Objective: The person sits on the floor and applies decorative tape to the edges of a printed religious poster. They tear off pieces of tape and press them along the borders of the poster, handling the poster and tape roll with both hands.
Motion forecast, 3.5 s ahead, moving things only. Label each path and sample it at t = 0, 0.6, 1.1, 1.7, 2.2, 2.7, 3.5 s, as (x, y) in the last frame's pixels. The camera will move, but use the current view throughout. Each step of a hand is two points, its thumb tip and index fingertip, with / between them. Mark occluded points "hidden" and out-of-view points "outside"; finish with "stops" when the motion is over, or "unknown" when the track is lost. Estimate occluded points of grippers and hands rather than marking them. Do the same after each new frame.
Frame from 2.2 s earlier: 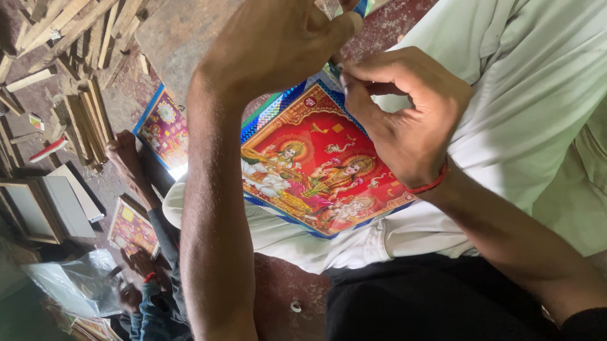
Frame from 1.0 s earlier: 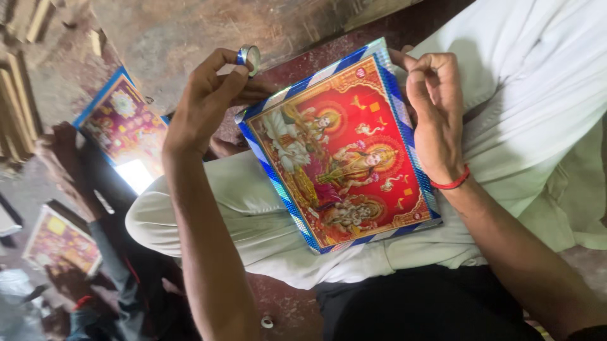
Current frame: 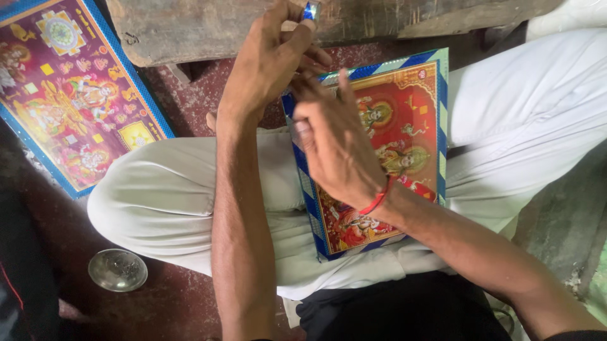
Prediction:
red framed deity poster: (372, 156) (365, 154) (360, 147) (364, 150) (359, 151) (368, 147) hidden
roll of shiny blue striped tape: (310, 12) (307, 11) (300, 7) (297, 14) (287, 12) (280, 3) outside
left hand: (308, 25)/(312, 24) (306, 20)/(309, 22) (300, 12)/(304, 15) (303, 12)/(305, 12) (287, 20)/(291, 23) (280, 11)/(286, 13) outside
right hand: (308, 117)/(306, 115) (497, 90)/(506, 91) (543, 137)/(553, 127) (471, 58)/(479, 23) (420, 175)/(411, 146) (423, 176)/(418, 145) outside

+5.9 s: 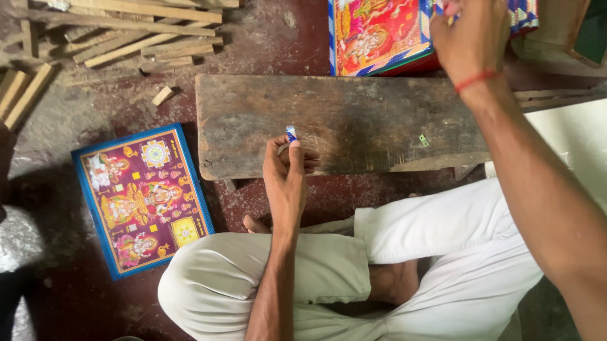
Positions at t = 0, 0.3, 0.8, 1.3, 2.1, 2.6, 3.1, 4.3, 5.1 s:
purple framed deity poster: (143, 200) (143, 200) (143, 200) (143, 200) (143, 200) (143, 200) (143, 200) (136, 195) outside
roll of shiny blue striped tape: (291, 134) (318, 141) (309, 208) (345, 228) (414, 267) (412, 255) (395, 236) (186, 204) (120, 121)
left hand: (295, 143)/(297, 141) (317, 154)/(316, 151) (307, 214)/(302, 199) (361, 257)/(362, 248) (419, 286)/(418, 270) (404, 281)/(402, 259) (148, 314)/(136, 307) (92, 219)/(88, 222) outside

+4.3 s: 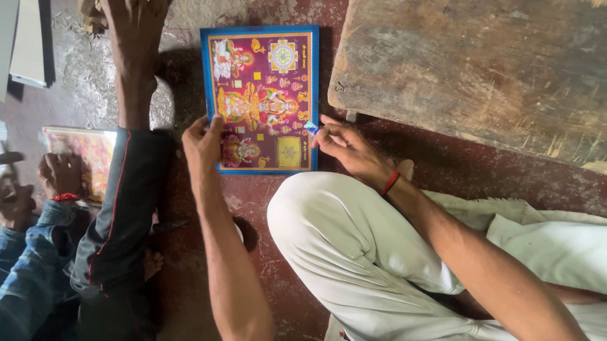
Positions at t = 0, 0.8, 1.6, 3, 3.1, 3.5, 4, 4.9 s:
purple framed deity poster: (261, 100) (112, 57) (523, 306) (484, 288) (486, 287) (485, 284) (507, 295) (504, 288)
roll of shiny blue striped tape: (311, 128) (292, 11) outside (550, 204) (549, 200) (546, 202) (559, 208) outside
left hand: (219, 111)/(214, 112) (22, 105)/outside outside/(432, 308) (394, 325)/(376, 283) (394, 328)/(377, 287) (400, 327)/(384, 278) (416, 324)/(408, 278) (472, 307)/(478, 304)
right hand: (296, 121)/(295, 139) (315, 44)/(303, 69) outside (554, 224)/(544, 224) (550, 219)/(541, 220) (550, 222)/(541, 220) (556, 226)/(554, 220) outside

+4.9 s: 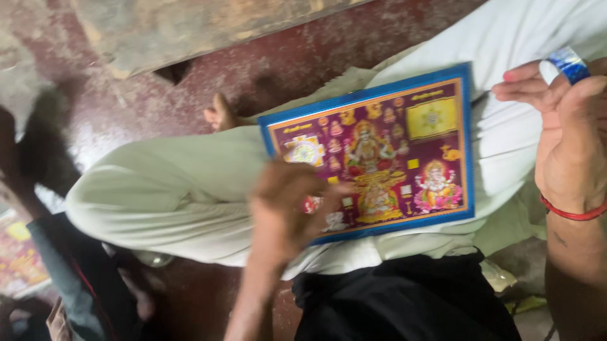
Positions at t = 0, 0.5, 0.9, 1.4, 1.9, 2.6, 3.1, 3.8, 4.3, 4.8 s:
purple framed deity poster: (370, 159) (370, 159) (370, 159) (370, 159) (370, 159) (370, 159) (371, 156) (374, 161) (373, 165) (388, 165)
roll of shiny blue striped tape: (564, 66) (498, 127) (431, 142) (410, 144) (403, 142) (501, 80) (496, 74) (517, 81) (518, 81) hidden
left hand: (334, 190)/(331, 185) (379, 157)/(379, 139) (411, 163)/(405, 132) (390, 152)/(383, 140) (377, 151)/(376, 146) (294, 140)/(291, 142) (270, 134)/(269, 133) (264, 163)/(259, 163) (249, 155)/(246, 152) (247, 153)/(246, 147)
right hand: (580, 89)/(533, 104) (534, 131)/(508, 145) (432, 160)/(435, 148) (399, 166)/(412, 146) (402, 137)/(416, 122) (503, 80)/(512, 64) (492, 74)/(497, 60) (506, 78)/(515, 68) (521, 75)/(533, 73) (514, 85)/(485, 76)

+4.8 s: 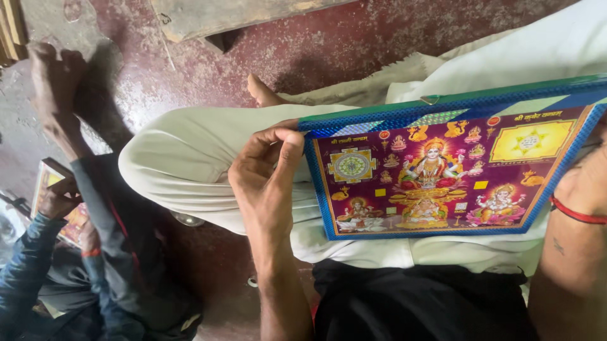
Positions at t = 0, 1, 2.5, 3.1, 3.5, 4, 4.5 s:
purple framed deity poster: (441, 169) (437, 169) (430, 173) (425, 174) (427, 174) (441, 173) (438, 174)
left hand: (293, 137)/(293, 130) (293, 130)/(293, 129) (287, 139)/(281, 135) (285, 142)/(277, 138) (283, 146)/(275, 141) (291, 156)/(290, 142) (302, 142)/(308, 124)
right hand: outside/(583, 79) outside/(597, 92) outside outside outside outside (602, 77)/(594, 71)

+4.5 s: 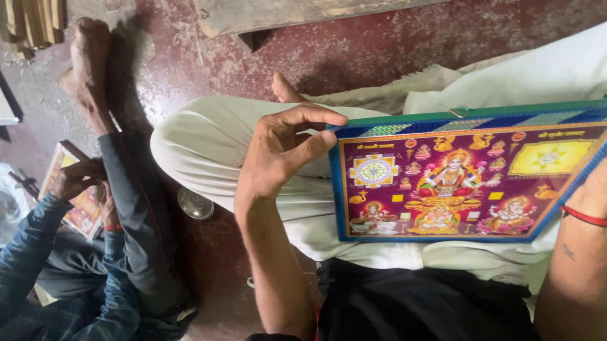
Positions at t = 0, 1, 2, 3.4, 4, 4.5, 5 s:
purple framed deity poster: (455, 180) (456, 173) (447, 179) (480, 168) (476, 166) (486, 168) (470, 163)
roll of shiny blue striped tape: hidden outside (599, 104) outside outside outside outside
left hand: (332, 138)/(338, 122) (489, 125)/(472, 105) outside outside/(604, 45) (596, 52)/(594, 39) outside (598, 24)/(587, 12)
right hand: outside/(606, 97) outside (602, 101)/outside outside (580, 88)/(600, 81) (589, 84)/outside outside

